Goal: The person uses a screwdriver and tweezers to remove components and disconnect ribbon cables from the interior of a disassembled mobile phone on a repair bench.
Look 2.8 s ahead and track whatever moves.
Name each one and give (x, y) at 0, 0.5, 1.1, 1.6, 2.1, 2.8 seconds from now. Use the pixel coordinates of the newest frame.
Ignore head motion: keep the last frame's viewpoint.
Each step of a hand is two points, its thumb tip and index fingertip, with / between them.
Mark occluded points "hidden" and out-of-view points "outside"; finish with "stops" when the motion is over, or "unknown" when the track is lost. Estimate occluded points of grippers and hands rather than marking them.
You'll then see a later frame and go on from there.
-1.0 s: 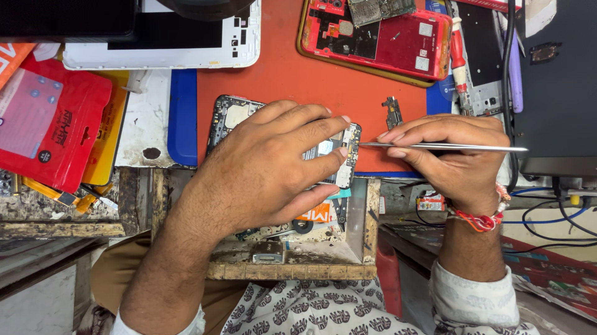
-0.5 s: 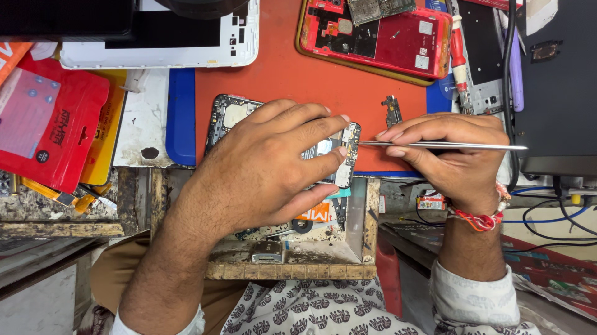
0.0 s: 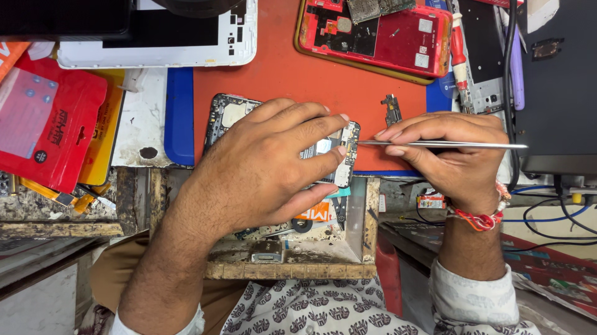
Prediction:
metal tweezers: (446, 144) (445, 145) (443, 146) (468, 136) (481, 120) (546, 108)
left hand: (331, 191)/(340, 155) (331, 192)/(338, 156) (332, 191)/(339, 155) (330, 180)/(340, 145) (329, 141)/(339, 104) (326, 133)/(338, 98)
right hand: (390, 140)/(396, 134) (388, 142)/(396, 134) (389, 142)/(397, 134) (438, 126)/(448, 119) (469, 135)/(484, 101) (515, 160)/(518, 133)

